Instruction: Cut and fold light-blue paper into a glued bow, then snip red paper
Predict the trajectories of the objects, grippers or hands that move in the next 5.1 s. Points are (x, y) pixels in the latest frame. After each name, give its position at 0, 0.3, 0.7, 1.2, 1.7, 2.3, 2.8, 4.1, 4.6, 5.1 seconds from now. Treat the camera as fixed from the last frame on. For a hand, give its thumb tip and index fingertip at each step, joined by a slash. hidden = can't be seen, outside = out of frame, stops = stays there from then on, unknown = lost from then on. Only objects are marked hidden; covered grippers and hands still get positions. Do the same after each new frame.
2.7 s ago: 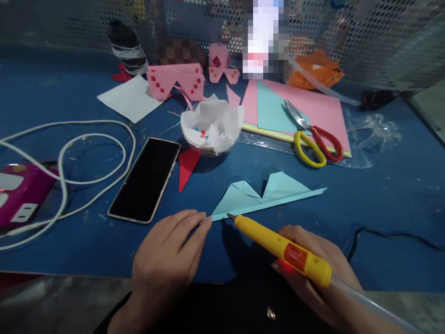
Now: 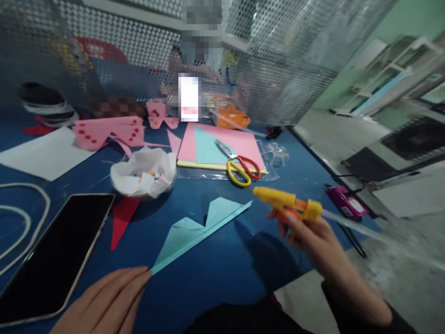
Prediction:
yellow hot glue gun: (291, 203) (296, 152) (279, 145) (285, 151) stops
folded light-blue paper bow: hidden hidden hidden (209, 231) (205, 240) (204, 250) (205, 248) (205, 245) stops
right hand: (282, 213)/(271, 217) (290, 159)/(291, 154) (282, 149)/(283, 145) (243, 228)/(238, 228) (224, 232)/(223, 237) (225, 240)/(223, 250) (224, 241)/(220, 250) (246, 262)/(242, 257) (228, 303)/(221, 252) (242, 279)/(247, 236)

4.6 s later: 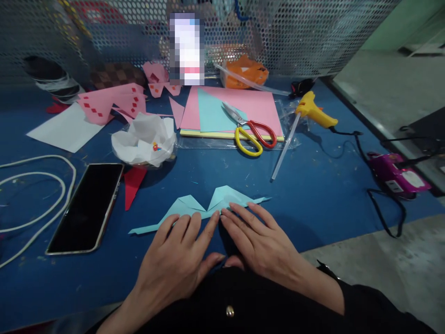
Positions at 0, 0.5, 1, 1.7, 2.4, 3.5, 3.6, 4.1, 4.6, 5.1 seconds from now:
left hand: (217, 248)/(218, 214) (213, 244)/(218, 214) (210, 250)/(207, 220) (179, 257)/(168, 230) (203, 256)/(203, 227) (205, 251)/(199, 224) (193, 251)/(189, 225) (177, 256)/(164, 225) (210, 252)/(206, 221) (168, 263)/(155, 228)
right hand: (223, 262)/(221, 219) (240, 244)/(249, 206) (225, 252)/(221, 219) (205, 255)/(198, 226) (218, 252)/(211, 222) (226, 241)/(226, 208) (238, 236)/(238, 205) (259, 225)/(261, 198) (227, 239)/(223, 209) (263, 224)/(261, 200)

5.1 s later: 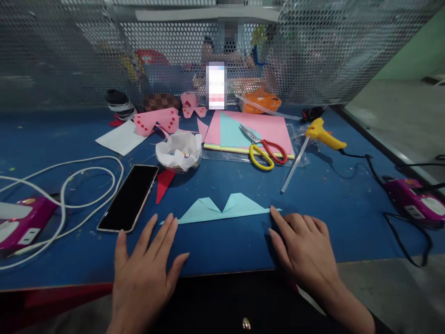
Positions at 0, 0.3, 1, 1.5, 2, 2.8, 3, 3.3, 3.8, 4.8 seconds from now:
folded light-blue paper bow: (222, 214) (223, 213) (222, 214) (224, 211) (221, 214) (218, 212) (218, 207) (233, 211) (231, 216) (234, 180)
left hand: (186, 252)/(181, 218) (225, 252)/(223, 219) (186, 258)/(181, 221) (233, 252)/(230, 219) (183, 256)/(175, 222) (191, 223)/(200, 211) (202, 222)/(209, 207) (204, 213)/(212, 214) (213, 218)/(210, 229) (237, 190)/(239, 186)
right hand: (272, 229)/(271, 208) (238, 238)/(234, 214) (267, 229)/(265, 208) (229, 240)/(226, 215) (273, 227)/(272, 208) (253, 214)/(241, 210) (250, 211)/(241, 208) (264, 207)/(259, 210) (257, 206)/(257, 200) (268, 199)/(263, 197)

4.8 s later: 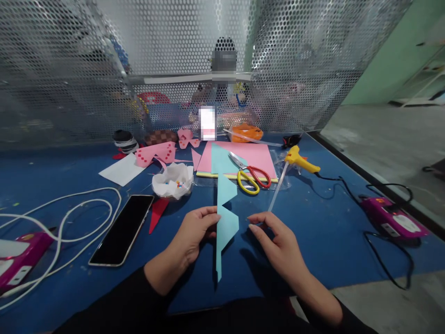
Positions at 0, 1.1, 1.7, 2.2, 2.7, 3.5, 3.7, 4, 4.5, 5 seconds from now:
red paper triangle: (157, 212) (161, 204) (159, 238) (221, 200) (219, 211) (218, 210) (217, 208) (217, 207) (219, 212) (213, 201)
left hand: (226, 216)/(228, 212) (160, 215)/(161, 220) (146, 240)/(151, 245) (216, 200)/(217, 208) (221, 205)/(218, 212) (220, 204)/(215, 209) (218, 202)/(215, 206) (216, 202)/(216, 205) (218, 205)/(217, 210) (213, 198)/(211, 203)
right hand: (253, 225)/(249, 222) (244, 238)/(242, 239) (242, 241)/(239, 243) (221, 188)/(224, 195) (220, 194)/(225, 202) (224, 188)/(230, 197) (226, 187)/(231, 192) (227, 187)/(230, 192) (223, 195)/(229, 201) (251, 171)/(252, 168)

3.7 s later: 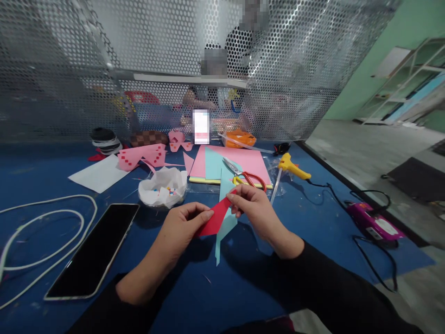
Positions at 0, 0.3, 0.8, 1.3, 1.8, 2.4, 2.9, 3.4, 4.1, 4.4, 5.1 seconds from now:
red paper triangle: (216, 218) (217, 218) (219, 224) (212, 212) (211, 212) (209, 210) (214, 205) (225, 200) (216, 204) (191, 193) (186, 206)
red and yellow handled scissors: (242, 175) (242, 175) (242, 175) (242, 177) (242, 173) (247, 186) (244, 191) (256, 184) (245, 189) (240, 198) (239, 195)
left hand: (217, 212)/(213, 217) (215, 211)/(214, 215) (218, 215)/(216, 221) (212, 207)/(209, 212) (213, 209)/(209, 211) (213, 207)/(208, 209) (216, 206)/(213, 214) (225, 220)/(222, 227) (227, 223)/(217, 233) (213, 207)/(212, 209) (218, 210)/(216, 214)
right hand: (226, 195)/(230, 200) (227, 195)/(230, 201) (223, 204)/(229, 210) (248, 177)/(249, 175) (243, 177)/(245, 172) (227, 195)/(229, 186) (220, 211)/(226, 193) (232, 197)/(237, 186) (225, 207)/(230, 192) (218, 219)/(222, 199) (219, 213)/(225, 195)

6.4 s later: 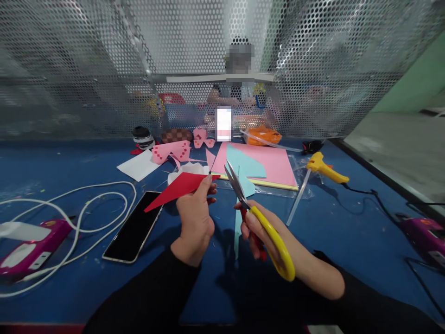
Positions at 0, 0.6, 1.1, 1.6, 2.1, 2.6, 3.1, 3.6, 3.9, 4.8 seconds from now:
red paper triangle: (181, 186) (190, 191) (191, 191) (219, 194) (233, 201) (240, 193) (240, 192) (236, 196) (233, 208) (230, 189)
red and yellow handled scissors: (247, 207) (243, 211) (242, 209) (265, 194) (260, 196) (269, 193) (269, 192) (264, 196) (258, 201) (268, 191)
left hand: (213, 175)/(210, 181) (222, 178)/(220, 182) (223, 178)/(221, 182) (243, 204)/(240, 215) (251, 221)/(248, 228) (252, 213)/(250, 220) (254, 216)/(249, 218) (243, 201)/(237, 211) (223, 188)/(220, 197) (245, 207)/(240, 211)
right hand: (242, 213)/(235, 213) (234, 217)/(235, 220) (233, 215)/(234, 222) (244, 201)/(249, 190) (239, 206)/(246, 193) (247, 199)/(254, 187) (247, 198)/(254, 187) (242, 203)/(249, 191) (235, 214)/(243, 197) (253, 199)/(254, 187)

